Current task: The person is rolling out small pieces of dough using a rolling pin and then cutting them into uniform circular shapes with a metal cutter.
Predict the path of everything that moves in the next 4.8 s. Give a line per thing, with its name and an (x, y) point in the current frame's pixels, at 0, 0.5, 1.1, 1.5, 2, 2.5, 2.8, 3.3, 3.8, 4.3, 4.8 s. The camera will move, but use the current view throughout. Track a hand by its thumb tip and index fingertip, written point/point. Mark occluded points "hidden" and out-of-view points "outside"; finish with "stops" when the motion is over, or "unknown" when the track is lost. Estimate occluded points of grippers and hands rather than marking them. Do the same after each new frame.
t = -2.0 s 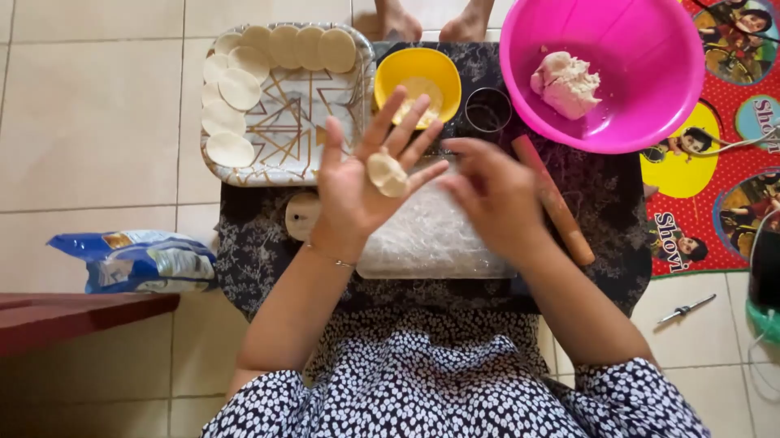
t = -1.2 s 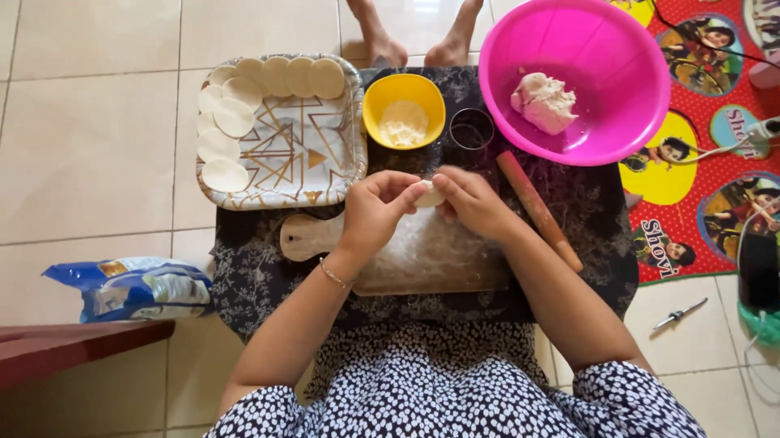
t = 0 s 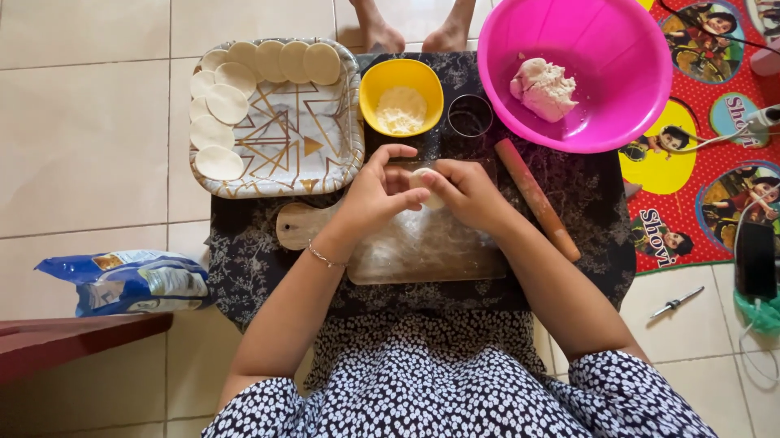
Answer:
left hand: (429, 196)/(413, 151) (428, 200)/(417, 162) (424, 202)/(419, 162) (421, 198)/(420, 161) (424, 193)/(417, 160) (424, 194)/(418, 160) (430, 193)/(425, 166) (432, 190)/(426, 176) (432, 192)/(431, 176) (419, 174)/(416, 155) (419, 176)/(416, 161)
right hand: (424, 178)/(438, 198) (421, 171)/(441, 193) (421, 171)/(442, 193) (423, 169)/(443, 196) (426, 164)/(444, 191) (428, 166)/(446, 192) (427, 163)/(436, 181) (424, 161)/(438, 182) (418, 164)/(439, 190) (421, 172)/(439, 191) (419, 185)/(429, 189)

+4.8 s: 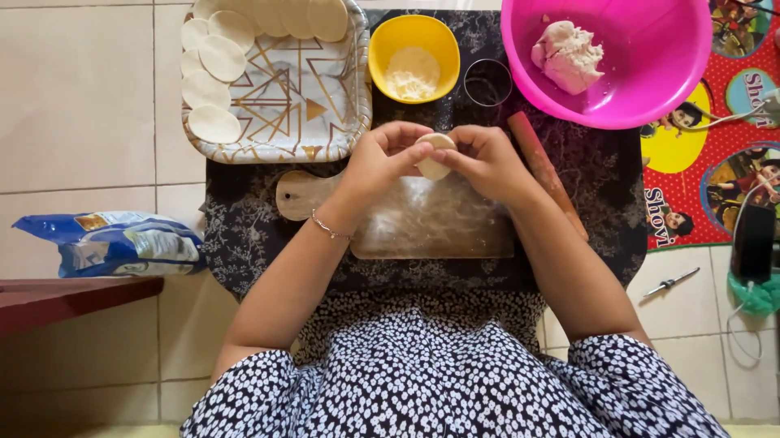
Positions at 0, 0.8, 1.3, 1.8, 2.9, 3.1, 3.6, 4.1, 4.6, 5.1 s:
small flattened dough piece: (435, 156) (433, 148) (428, 154) (431, 154) (441, 158) (442, 162) (437, 168) (438, 169) (440, 125) (425, 147)
left hand: (431, 148)/(429, 132) (427, 146)/(419, 124) (432, 160)/(425, 151) (437, 164)/(427, 121) (436, 155)/(432, 146) (437, 158)/(435, 148) (432, 153)/(432, 150) (432, 149)/(432, 152) (407, 120)/(434, 135) (423, 136)/(423, 130)
right hand: (431, 158)/(440, 162) (430, 172)/(441, 173) (427, 176)/(440, 179) (438, 153)/(443, 150) (436, 157)/(443, 146) (437, 151)/(443, 145) (440, 145)/(446, 159) (437, 148)/(440, 154) (452, 134)/(454, 130) (442, 139)/(438, 114)

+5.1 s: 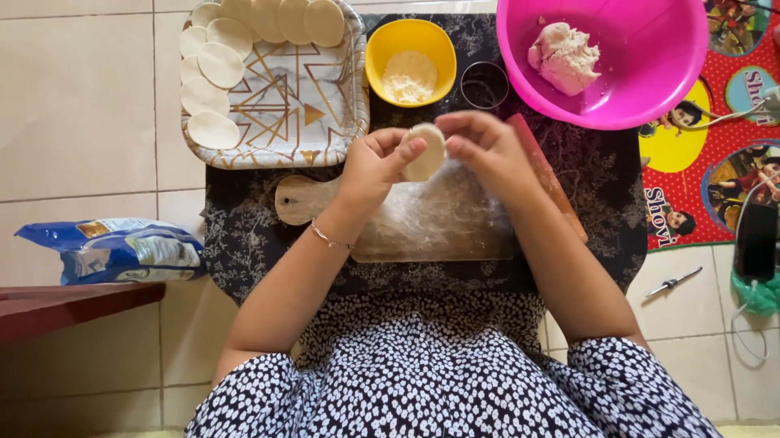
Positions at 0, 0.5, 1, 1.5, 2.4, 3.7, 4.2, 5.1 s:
small flattened dough piece: (423, 152) (434, 162) (430, 169) (433, 170) stops
left hand: (420, 141)/(421, 135) (441, 146)/(442, 146) (438, 156)/(437, 151) (441, 158)/(441, 160) (444, 175)/(441, 132) (437, 163)/(437, 154) (439, 163)/(436, 150) (440, 157)/(438, 137)
right hand: (440, 144)/(435, 119) (444, 164)/(452, 182) (436, 163)/(447, 182) (441, 159)/(448, 170) (444, 160)/(452, 170) (442, 162)/(446, 162) (438, 161)/(440, 155) (439, 164)/(442, 152)

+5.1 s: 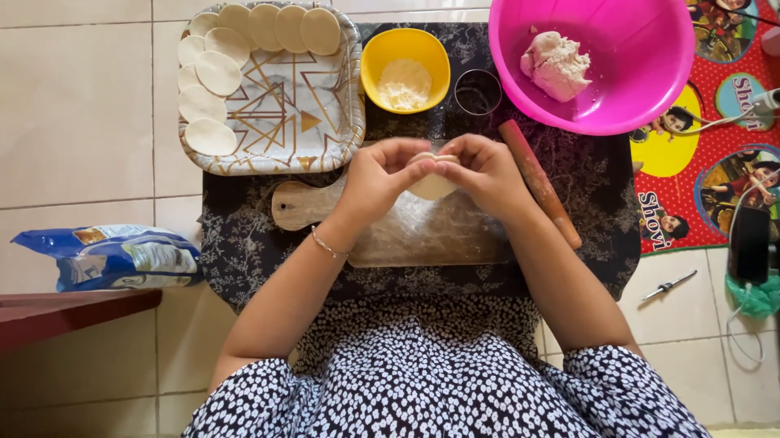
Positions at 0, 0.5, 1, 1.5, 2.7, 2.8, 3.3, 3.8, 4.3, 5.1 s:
left hand: (434, 163)/(432, 144) (439, 170)/(435, 149) (427, 160)/(421, 139) (434, 168)/(431, 161) (431, 170)/(427, 165) (431, 173)/(425, 165) (428, 168)/(427, 163) (431, 162)/(429, 135) (444, 186)/(442, 154) (434, 173)/(433, 172)

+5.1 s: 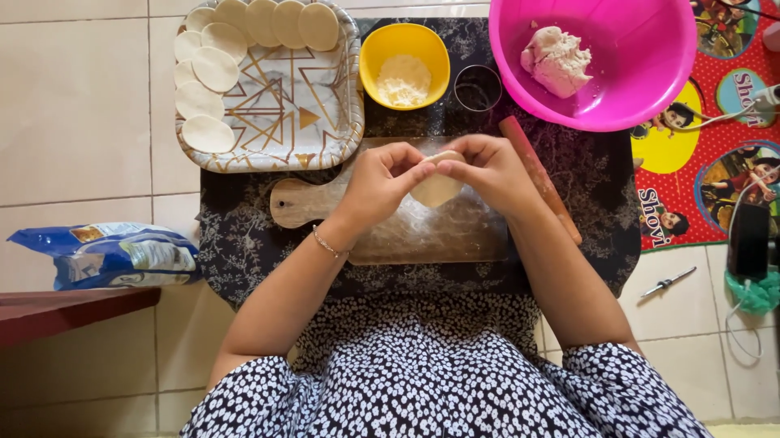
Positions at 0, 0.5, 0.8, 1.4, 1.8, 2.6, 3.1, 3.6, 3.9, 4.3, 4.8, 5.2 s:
left hand: (434, 169)/(433, 167) (435, 175)/(428, 147) (439, 178)/(428, 136) (439, 177)/(433, 154) (441, 182)/(435, 166) (436, 186)/(428, 143) (435, 192)/(431, 155) (439, 193)/(431, 172) (439, 197)/(434, 173) (432, 174)/(427, 158) (433, 178)/(427, 168) (425, 173)/(435, 125)
right hand: (435, 168)/(439, 158) (436, 169)/(440, 163) (440, 160)/(448, 159) (439, 162)/(447, 163) (437, 170)/(448, 166) (433, 180)/(438, 170) (437, 162)/(440, 170) (442, 158)/(445, 152) (445, 154)/(449, 158) (440, 163)/(449, 152) (442, 160)/(446, 170) (437, 164)/(434, 164)

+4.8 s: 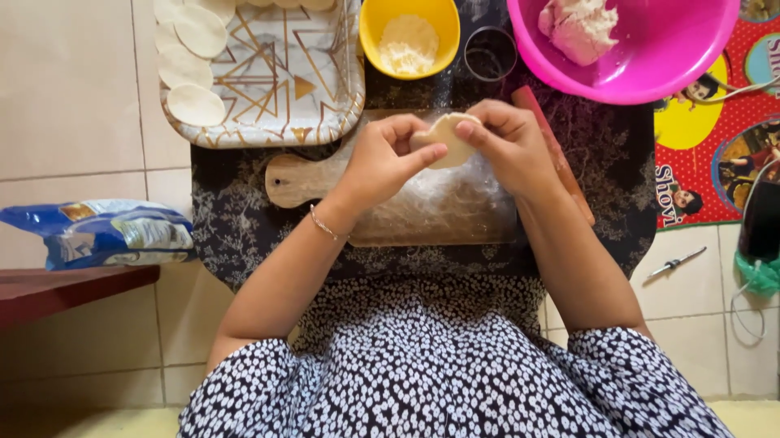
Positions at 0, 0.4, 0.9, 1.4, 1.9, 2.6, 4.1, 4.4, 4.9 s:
small flattened dough piece: (446, 140) (435, 157) (401, 122) (410, 120) (414, 127) (397, 141) (406, 123) (409, 130) (399, 121)
left hand: (443, 150)/(436, 139) (436, 145)/(446, 92) (387, 95)/(403, 97) (370, 92)/(412, 99) (416, 118)/(414, 108) (376, 81)/(429, 100) (374, 90)/(423, 80) (375, 94)/(430, 84) (371, 91)/(414, 76)
right hand: (453, 130)/(457, 141) (448, 135)/(445, 135) (414, 61)/(408, 47) (427, 70)/(418, 54) (433, 108)/(437, 83) (412, 129)/(414, 109) (384, 243)/(400, 146) (395, 216)/(417, 115) (395, 242)/(404, 160)

